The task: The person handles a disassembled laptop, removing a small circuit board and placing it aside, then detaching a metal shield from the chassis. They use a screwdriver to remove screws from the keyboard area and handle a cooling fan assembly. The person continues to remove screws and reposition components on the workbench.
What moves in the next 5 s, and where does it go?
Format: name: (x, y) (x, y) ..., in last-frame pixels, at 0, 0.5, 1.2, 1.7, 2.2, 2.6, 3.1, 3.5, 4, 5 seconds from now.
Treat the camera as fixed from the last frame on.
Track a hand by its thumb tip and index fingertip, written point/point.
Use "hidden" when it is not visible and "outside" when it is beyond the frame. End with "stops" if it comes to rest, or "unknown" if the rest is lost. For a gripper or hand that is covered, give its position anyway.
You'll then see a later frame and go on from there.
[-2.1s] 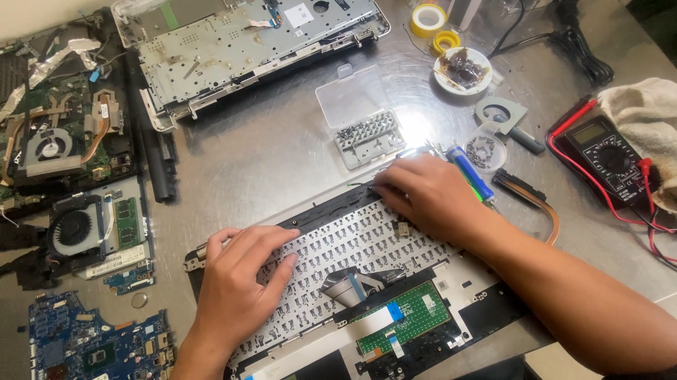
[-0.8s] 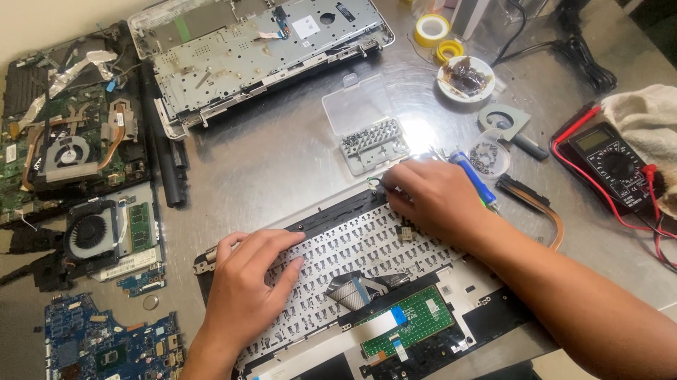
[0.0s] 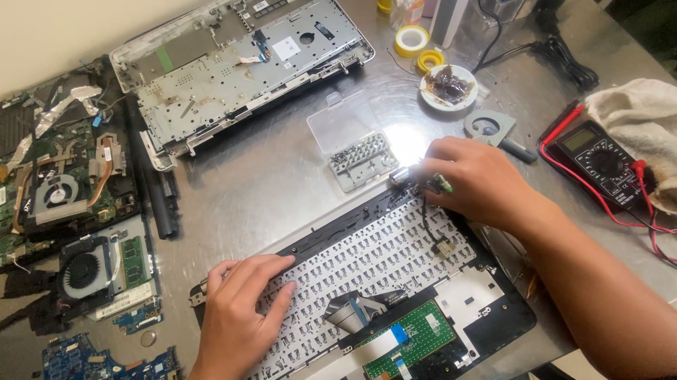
thin black cable with green-tagged connector: (425, 183) (381, 224) (381, 223) (381, 223) (377, 219) (372, 208) (371, 196) (389, 173) (368, 171) (374, 210)
right hand: (426, 192)/(414, 180) (423, 198)/(418, 192) (427, 187)/(429, 177) (424, 184)/(429, 175) (417, 190)/(426, 175) (411, 195)/(421, 170) (418, 179)/(419, 175) (427, 177)/(425, 175) (420, 178)/(419, 174) (416, 186)/(417, 180)

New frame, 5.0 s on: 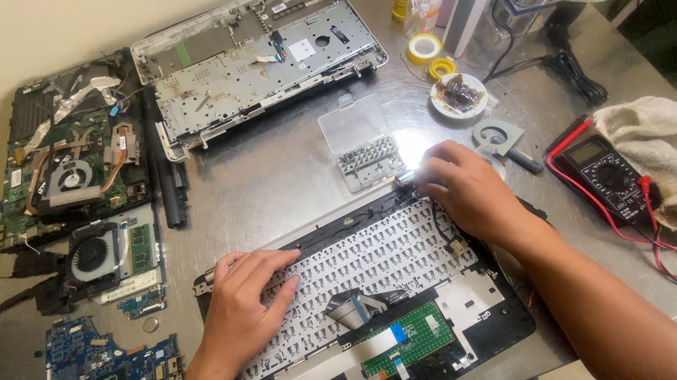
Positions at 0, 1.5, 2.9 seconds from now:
thin black cable with green-tagged connector: (379, 211) (404, 195) (192, 277)
left hand: (296, 279)/(297, 255) (295, 280)/(295, 254) (185, 270)/(188, 257)
right hand: (422, 190)/(423, 184) (412, 212)/(402, 200) (430, 262)/(414, 233)

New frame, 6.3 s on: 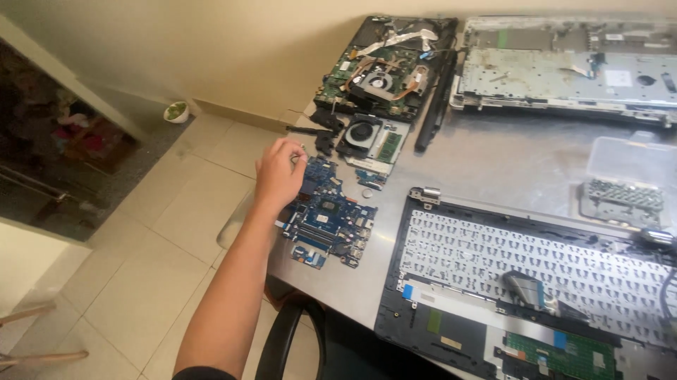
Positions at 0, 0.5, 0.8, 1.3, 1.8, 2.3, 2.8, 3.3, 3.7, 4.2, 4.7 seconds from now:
black plastic laptop speaker: (324, 141) (324, 141) (324, 141) (322, 139) (321, 136) (323, 135) (323, 124) (339, 128) (342, 128) stops
left hand: (305, 159)/(303, 159) (312, 140)/(308, 128) (316, 134)/(311, 117) (357, 150)/(351, 101) (326, 145)/(320, 117) (324, 148)/(319, 118) (325, 137)/(305, 99) (341, 140)/(314, 103) (344, 142)/(318, 102) stops

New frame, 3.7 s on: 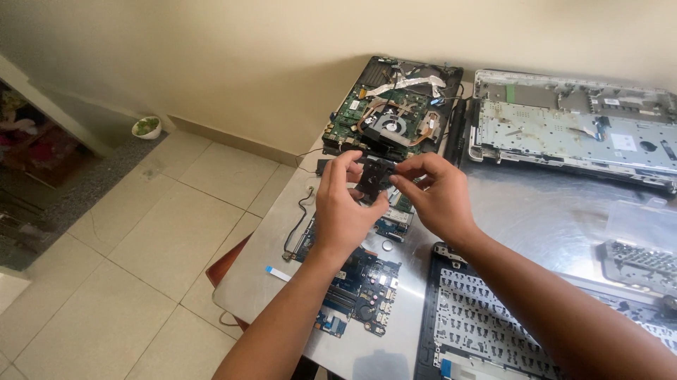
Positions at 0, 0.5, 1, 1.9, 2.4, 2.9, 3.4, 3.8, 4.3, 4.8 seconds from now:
black plastic laptop speaker: (373, 177) (377, 178) (377, 179) (379, 186) (349, 180) (334, 182) stops
folded gray keyboard ribbon cable: (571, 367) (571, 367) (571, 367) (571, 367) (571, 367) (571, 367) (571, 367) (571, 367) (571, 363) (559, 360)
left hand: (381, 197)/(357, 153) (385, 196)/(359, 153) (386, 198)/(362, 155) (383, 208)/(368, 157) (356, 200)/(337, 154) (346, 194)/(330, 157) (355, 187)/(346, 161) (537, 248)/(555, 229) outside/(603, 357) outside/(590, 359)
right hand: (393, 179)/(398, 166) (400, 176)/(404, 169) (403, 178)/(404, 172) (399, 191)/(398, 176) (429, 196)/(426, 182) (554, 234)/(541, 216) outside outside outside outside

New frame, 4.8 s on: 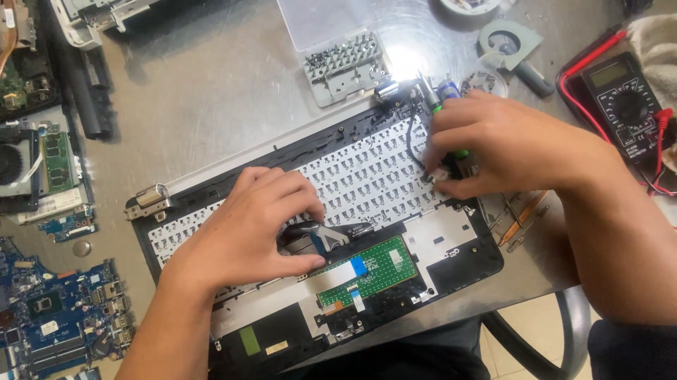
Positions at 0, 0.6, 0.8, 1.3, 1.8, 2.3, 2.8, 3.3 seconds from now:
black display cable with silver connector: (411, 146) (426, 133) (439, 120) (412, 150) stops
folded gray keyboard ribbon cable: (307, 239) (303, 240) (304, 243) (303, 244) (299, 224) (302, 249) stops
left hand: (321, 265)/(316, 228) (316, 265)/(319, 229) (316, 266)/(320, 230) (297, 275)/(307, 220) (295, 238)/(295, 219) (187, 212)/(162, 194) (185, 210)/(155, 175) (200, 220)/(181, 164)
right hand: (438, 189)/(435, 175) (472, 158)/(480, 152) (479, 110)/(481, 103) (431, 125)/(441, 123) (435, 87)/(441, 94) (439, 92)/(444, 82) (454, 72)/(460, 80) (446, 76)/(456, 83)

